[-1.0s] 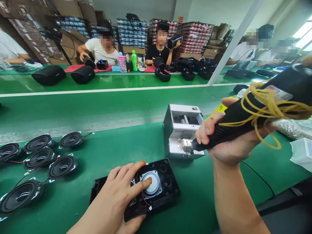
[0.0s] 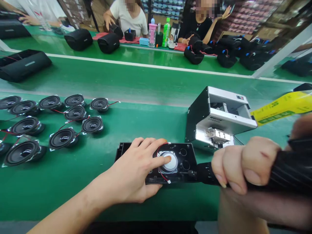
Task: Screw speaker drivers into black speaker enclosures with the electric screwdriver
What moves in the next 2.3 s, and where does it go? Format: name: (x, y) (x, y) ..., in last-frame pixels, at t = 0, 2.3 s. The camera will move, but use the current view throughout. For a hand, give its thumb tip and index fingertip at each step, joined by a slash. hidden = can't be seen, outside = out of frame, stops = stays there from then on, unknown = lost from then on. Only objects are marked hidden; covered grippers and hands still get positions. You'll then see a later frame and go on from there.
black electric screwdriver: (273, 170) outside
left hand: (157, 180)/(170, 163) (167, 178)/(163, 181)

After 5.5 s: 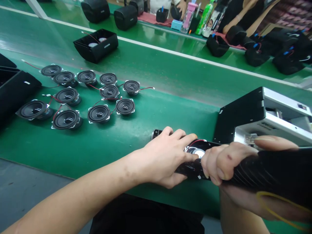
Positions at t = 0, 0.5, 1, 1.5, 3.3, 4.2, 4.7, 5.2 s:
black electric screwdriver: (268, 174) (293, 182) hidden hidden hidden outside hidden hidden
black speaker enclosure with two drivers: (183, 155) (185, 154) (185, 159) (190, 161) (191, 158) (188, 160) stops
left hand: (187, 175)/(195, 159) (186, 176)/(195, 161) (164, 163)/(184, 152) (169, 163)/(186, 156) (169, 172)/(186, 159) (172, 174)/(185, 160) (173, 176)/(185, 160) (165, 167)/(181, 154)
right hand: (279, 164)/(240, 160) (273, 174)/(243, 152) unknown

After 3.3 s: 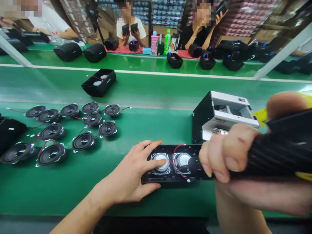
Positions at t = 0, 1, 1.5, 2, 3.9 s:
black electric screwdriver: (271, 155) (214, 151) (260, 155) outside hidden
left hand: (154, 182)/(166, 165) (156, 183)/(165, 166) (158, 185)/(166, 166) (151, 178)/(162, 161) (153, 187)/(159, 166)

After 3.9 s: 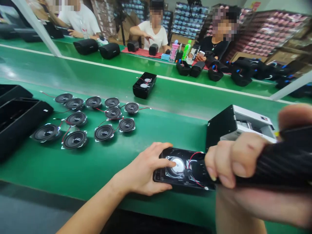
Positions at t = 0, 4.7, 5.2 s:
black speaker enclosure with two drivers: (184, 169) (152, 83) (152, 83)
black speaker enclosure: (22, 129) outside (76, 149)
round speaker driver with wire: (126, 125) (126, 125) (137, 129)
left hand: (168, 188)/(176, 169) outside unknown

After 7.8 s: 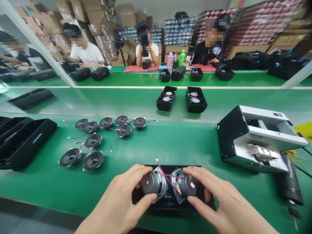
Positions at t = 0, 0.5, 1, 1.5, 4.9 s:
round speaker driver with wire: (184, 185) (184, 183) (179, 183) (181, 184) (207, 186)
round speaker driver with wire: (154, 184) (157, 186) (157, 185) (157, 183) (189, 179)
right hand: (193, 191)/(184, 174) (185, 187)/(180, 174) (181, 189)/(177, 175) (183, 189)/(180, 175) unknown

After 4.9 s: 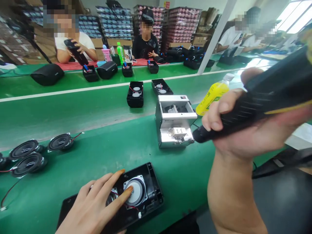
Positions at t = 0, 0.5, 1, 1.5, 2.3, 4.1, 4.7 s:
black electric screwdriver: (263, 98) (240, 85) (239, 88) (205, 95) (161, 105) (189, 122) (250, 102)
black speaker enclosure: hidden (128, 195) (127, 197) (129, 194) (130, 193) (126, 198) (135, 192)
right hand: (301, 83)/(230, 65) (277, 76)/(201, 91) (258, 68)/(182, 85) unknown

